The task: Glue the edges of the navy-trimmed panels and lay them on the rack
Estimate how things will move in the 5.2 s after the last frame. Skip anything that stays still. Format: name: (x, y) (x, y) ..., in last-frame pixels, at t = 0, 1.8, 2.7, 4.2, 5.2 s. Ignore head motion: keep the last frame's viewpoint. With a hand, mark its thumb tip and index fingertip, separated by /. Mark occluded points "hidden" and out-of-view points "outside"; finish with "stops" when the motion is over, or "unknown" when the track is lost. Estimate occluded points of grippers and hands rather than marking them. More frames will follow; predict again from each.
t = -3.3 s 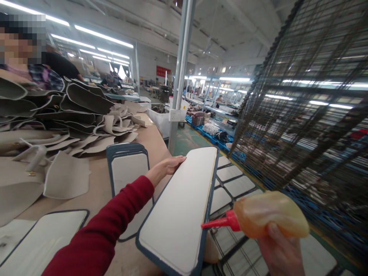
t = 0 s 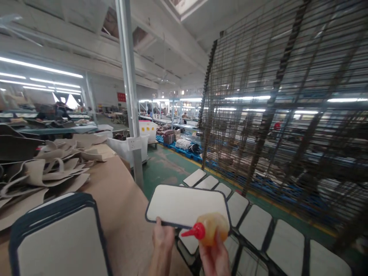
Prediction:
glue squeeze bottle with red nozzle: (210, 228) (279, 215) (294, 230) (298, 244) (294, 237)
navy-trimmed white panel: (187, 208) hidden (179, 223) (175, 217) (181, 232)
right hand: (218, 227)/(211, 222) (280, 214)/(289, 206) (296, 233)/(300, 209) (301, 245)/(304, 222) (288, 232)/(306, 229)

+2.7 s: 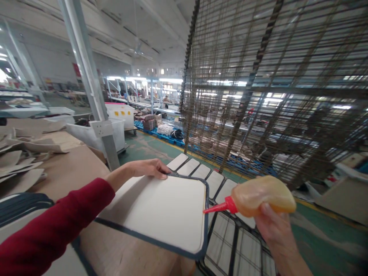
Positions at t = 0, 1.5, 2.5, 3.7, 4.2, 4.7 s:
glue squeeze bottle with red nozzle: (259, 197) (260, 207) (258, 202) (236, 202) (230, 206) (227, 211)
navy-trimmed white panel: (158, 209) (154, 204) (162, 216) (159, 221) stops
left hand: (169, 181)/(176, 184) (163, 178)/(168, 181) (165, 184)/(165, 189) (162, 189)/(160, 191) (161, 185)/(159, 188) (163, 182)/(158, 184)
right hand: (260, 200)/(264, 180) (262, 208)/(266, 190) (255, 199)/(267, 195) (234, 202)/(238, 198) (229, 208)/(237, 196) (227, 213)/(233, 200)

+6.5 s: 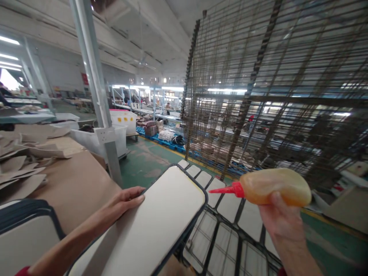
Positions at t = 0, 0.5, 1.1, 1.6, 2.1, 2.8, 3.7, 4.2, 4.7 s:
glue squeeze bottle with red nozzle: (271, 188) (267, 195) (254, 204) (237, 214) (234, 199) (239, 205) (233, 232) (251, 228) (271, 223)
navy-trimmed white panel: (149, 228) (156, 224) (162, 226) (162, 224) (176, 219) (182, 222) (193, 212) (194, 216) (204, 226)
left hand: (149, 199)/(152, 198) (153, 196)/(157, 196) (160, 192)/(161, 193) (162, 184)/(159, 185) (176, 188)/(172, 188) (180, 191)/(182, 189) (192, 189)/(195, 183) (193, 191)/(196, 185) (201, 200)/(204, 193)
right hand: (271, 189)/(277, 176) (267, 197)/(276, 186) (253, 204)/(259, 194) (233, 216)/(241, 204) (233, 200)/(241, 191) (238, 203)/(248, 198) (234, 230)/(250, 217) unknown

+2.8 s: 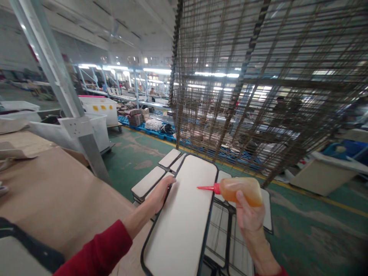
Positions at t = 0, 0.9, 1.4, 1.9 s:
glue squeeze bottle with red nozzle: (238, 191) (233, 216) (250, 210) (269, 204)
navy-trimmed white panel: (183, 215) (193, 203) (195, 208) (206, 215)
left hand: (178, 184)/(179, 182) (190, 181)/(193, 174) (192, 183)/(195, 176) (202, 191)/(203, 183)
right hand: (238, 189)/(246, 183) (235, 214)/(248, 201) unknown

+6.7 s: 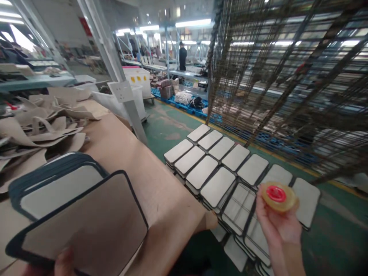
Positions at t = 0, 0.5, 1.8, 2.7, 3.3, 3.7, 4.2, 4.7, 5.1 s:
glue squeeze bottle with red nozzle: (278, 197) (311, 211) (347, 190) (322, 187) (326, 192) (332, 194) (344, 205) (348, 202) (350, 203)
navy-trimmed white panel: hidden hidden (210, 268) outside outside (195, 265) (186, 248) (181, 254) (179, 261)
right hand: (290, 196)/(275, 188) (328, 212)/(308, 201) outside/(326, 148) (354, 198)/(308, 155) (354, 203)/(319, 168) (361, 205)/(333, 177) (360, 211)/(345, 188) (358, 210)/(353, 189) (353, 209)/(358, 190)

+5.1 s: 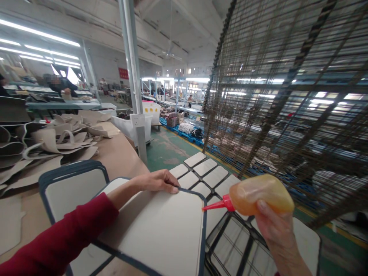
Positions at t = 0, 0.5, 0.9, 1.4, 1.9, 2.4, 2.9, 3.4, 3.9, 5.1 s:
glue squeeze bottle with red nozzle: (258, 196) (258, 203) (256, 209) (255, 213) (259, 215) (266, 221) (260, 215) (251, 201) (243, 195) (236, 202)
navy-trimmed white panel: (152, 226) (150, 229) (148, 229) (145, 227) (146, 220) (146, 216) (151, 219) (157, 220) (158, 224) (157, 231)
left hand: (182, 194)/(178, 200) (179, 193)/(177, 200) (177, 193)/(176, 199) (174, 191)/(173, 197) (171, 187)/(170, 193) (169, 180)/(170, 185) (170, 178)/(169, 183) (168, 179)/(166, 182) stops
right hand: (257, 198)/(264, 190) (256, 205)/(261, 194) (255, 210)/(258, 202) (253, 215)/(253, 208) (251, 219)/(253, 204) (255, 227)/(268, 224) (253, 214)/(269, 210) (246, 199)/(262, 194) (240, 194)/(252, 185) (236, 203)/(242, 195)

